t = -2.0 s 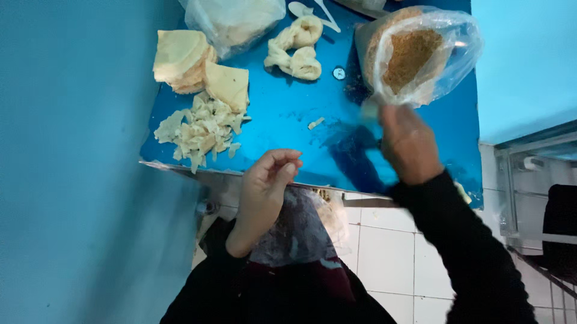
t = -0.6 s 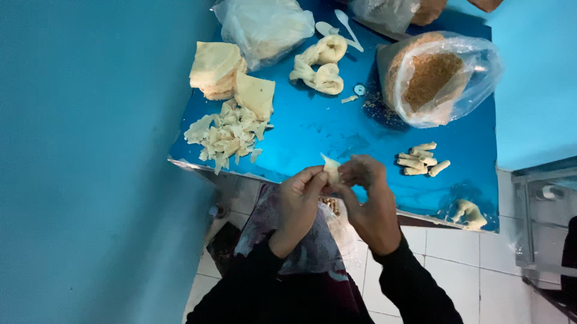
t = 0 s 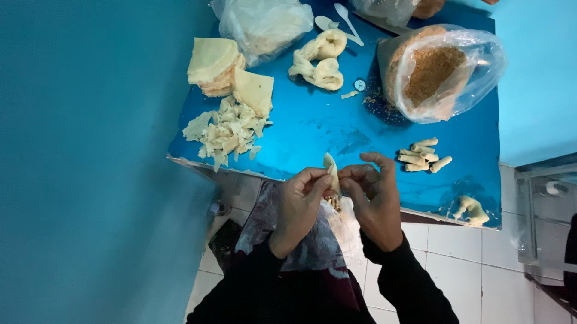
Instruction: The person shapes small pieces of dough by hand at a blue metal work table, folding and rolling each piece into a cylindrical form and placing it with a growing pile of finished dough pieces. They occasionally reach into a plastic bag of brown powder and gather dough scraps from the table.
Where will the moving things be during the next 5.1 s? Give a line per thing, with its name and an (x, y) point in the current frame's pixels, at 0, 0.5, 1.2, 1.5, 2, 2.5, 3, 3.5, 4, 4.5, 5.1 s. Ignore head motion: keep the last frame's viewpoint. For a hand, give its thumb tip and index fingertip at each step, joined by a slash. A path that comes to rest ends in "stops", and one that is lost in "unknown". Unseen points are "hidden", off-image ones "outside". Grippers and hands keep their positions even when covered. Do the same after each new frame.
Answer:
thin pale dough wrapper: (332, 175) (335, 179) (427, 153) (349, 173) stops
thin pale dough wrapper: hidden hidden (291, 153) (278, 149) stops
left hand: (328, 177)/(333, 175) (327, 176)/(330, 177) (285, 144)/(279, 140) (319, 180)/(329, 159) (333, 201)/(340, 189) (319, 198)/(332, 190) (321, 200)/(339, 189) (328, 202)/(343, 190) stops
right hand: (341, 183)/(363, 157) (348, 182)/(362, 160) (430, 159)/(451, 144) (376, 194)/(359, 166) (397, 189)/(368, 158) (468, 243)/(457, 200) (447, 224)/(421, 196) (375, 174)/(354, 153) (379, 194)/(360, 190) (396, 200)/(377, 187) (415, 82)/(426, 55)

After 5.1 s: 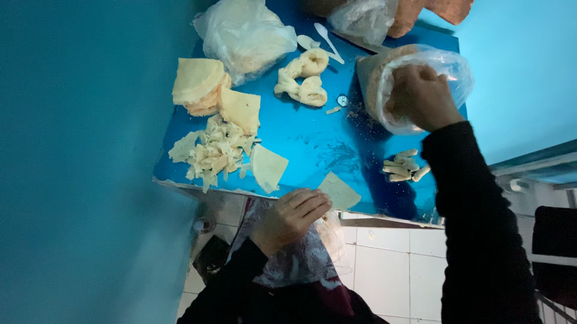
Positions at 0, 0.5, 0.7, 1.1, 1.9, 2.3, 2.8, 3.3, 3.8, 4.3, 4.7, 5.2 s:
thin pale dough wrapper: (339, 192) (339, 192) (339, 192) (339, 192) (338, 192) (335, 190) (331, 183) (332, 180) (332, 178) (337, 190) (332, 182) hidden
thin pale dough wrapper: (268, 167) (268, 167) (268, 167) (268, 167) (268, 167) (268, 167) (268, 167) (268, 167) (268, 167) (268, 167) (268, 167) (299, 175)
left hand: (316, 214)/(329, 203) (311, 211)/(319, 203) (308, 210)/(316, 203) (309, 209)/(315, 204) (317, 211)/(321, 202) (323, 215)/(329, 202) (323, 196)/(330, 187) (327, 190)/(326, 189) (319, 195)/(323, 189) (332, 217)/(327, 188) (264, 184)/(253, 161) (289, 172)/(288, 163)
right hand: (393, 96)/(401, 71) (385, 104)/(390, 78) (400, 93)/(419, 67) (328, 197)/(333, 190) (357, 197)/(358, 184) (353, 203)/(354, 187) (336, 189)/(336, 163) (339, 190)/(338, 165) (345, 195)/(338, 173) (353, 216)/(340, 190) (337, 190)/(340, 159) (307, 191)/(323, 158)

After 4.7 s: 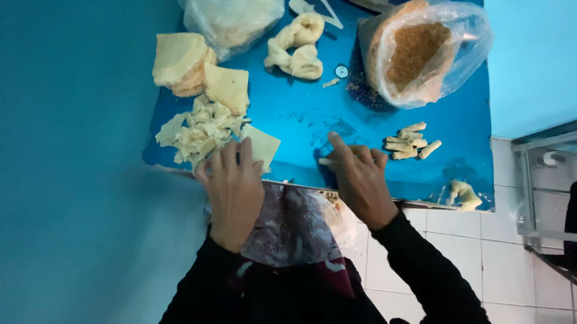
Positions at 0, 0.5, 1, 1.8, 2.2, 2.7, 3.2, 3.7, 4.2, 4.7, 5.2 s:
thin pale dough wrapper: (261, 146) (294, 156) (334, 147) (334, 171) (336, 178) (333, 175) (337, 176) (380, 128) (342, 167) stops
thin perforated dough wrapper: hidden hidden hidden hidden hidden hidden (323, 177) (267, 134) (265, 126) stops
left hand: (262, 166)/(248, 143) (286, 153)/(285, 144) (314, 157)/(304, 134) (322, 163)/(331, 160) (326, 167)/(323, 159) (326, 172)/(323, 163) (323, 173)/(323, 162) (258, 135)/(255, 124) (324, 188)/(325, 178) (320, 196)/(325, 181) (324, 193)/(333, 180)
right hand: (340, 170)/(341, 137) (306, 173)/(320, 137) (352, 131)/(351, 113) (353, 159)/(352, 134) (351, 168)/(348, 144) (348, 174)/(350, 148) (348, 172)/(352, 149) (393, 138)/(399, 111) (452, 193)/(440, 170) (463, 229)/(444, 210) (355, 170)/(330, 150)

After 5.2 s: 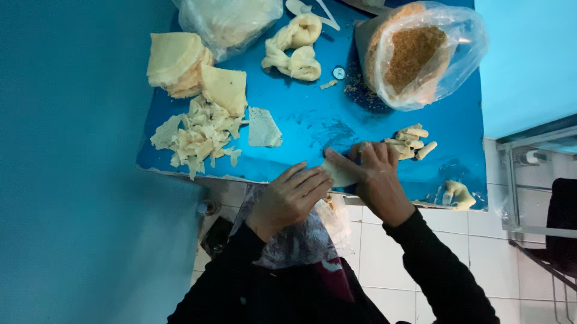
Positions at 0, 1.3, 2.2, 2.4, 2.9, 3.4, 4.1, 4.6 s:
thin pale dough wrapper: (340, 173) (340, 173) (336, 170) (339, 171) (341, 171) (342, 170) (337, 156) (336, 159)
left hand: (321, 194)/(330, 181) (321, 182)/(318, 170) (323, 176)/(315, 176) (326, 177)/(320, 174) (322, 178)/(320, 171) (327, 188)/(331, 174) (327, 172)/(330, 169) (330, 179)/(330, 174)
right hand: (351, 171)/(327, 151) (389, 63)/(421, 17) (353, 178)/(351, 158) (353, 171)/(349, 154) (364, 174)/(359, 146) (369, 175)/(369, 145) (340, 170)/(336, 142) (349, 179)/(346, 154)

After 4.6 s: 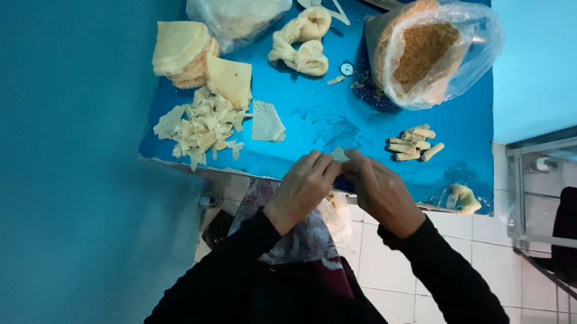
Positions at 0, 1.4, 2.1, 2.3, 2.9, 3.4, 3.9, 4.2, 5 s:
thin pale dough wrapper: (340, 157) (336, 154) (435, 134) stops
thin perforated dough wrapper: (267, 121) (267, 121) (319, 168) (329, 180) (341, 176) (339, 159) stops
left hand: (333, 176)/(333, 172) (341, 170)/(328, 133) (322, 144)/(320, 159) (330, 168)/(330, 171) (339, 159)/(339, 161) (326, 178)/(331, 156) (324, 187)/(329, 169) (329, 189)/(334, 167) (333, 190)/(337, 169)
right hand: (352, 177)/(350, 151) (363, 181)/(346, 145) (363, 161)/(385, 122) (339, 167)/(350, 128) (355, 177)/(360, 146) (448, 203)/(446, 180) (466, 230)/(448, 201) (388, 172)/(358, 147) (434, 113)/(413, 100)

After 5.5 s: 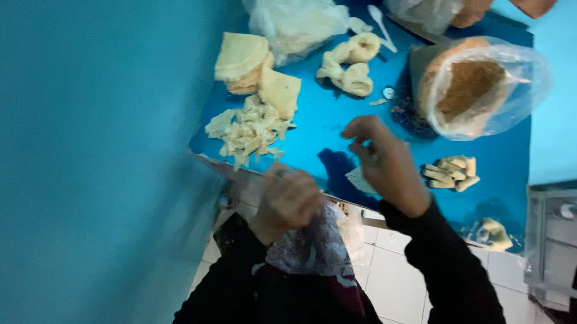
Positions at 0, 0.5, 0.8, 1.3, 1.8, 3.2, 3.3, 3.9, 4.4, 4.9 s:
thin perforated dough wrapper: (360, 180) (360, 180) (360, 180) (360, 180) (360, 180) (360, 180) (360, 180) (360, 180) (360, 180) (375, 175)
torn dough scrap: hidden hidden (282, 119) (312, 140) (358, 167) (368, 173) (368, 173) (368, 173) hidden hidden
left hand: (316, 194)/(316, 193) (244, 140)/(241, 140) (268, 137)/(266, 127) (310, 137)/(309, 129) (351, 165)/(354, 160) (360, 191)/(363, 179) (360, 192)/(362, 178) (347, 172)/(346, 162) (348, 177)/(339, 171) (350, 176)/(344, 173)
right hand: (351, 149)/(351, 132) (286, 143)/(283, 119) (291, 129)/(286, 107) (318, 143)/(328, 109) (363, 170)/(375, 144) (436, 101)/(459, 74) (430, 96)/(455, 73) (427, 98)/(468, 58) (358, 172)/(369, 163) (376, 183)/(377, 172)

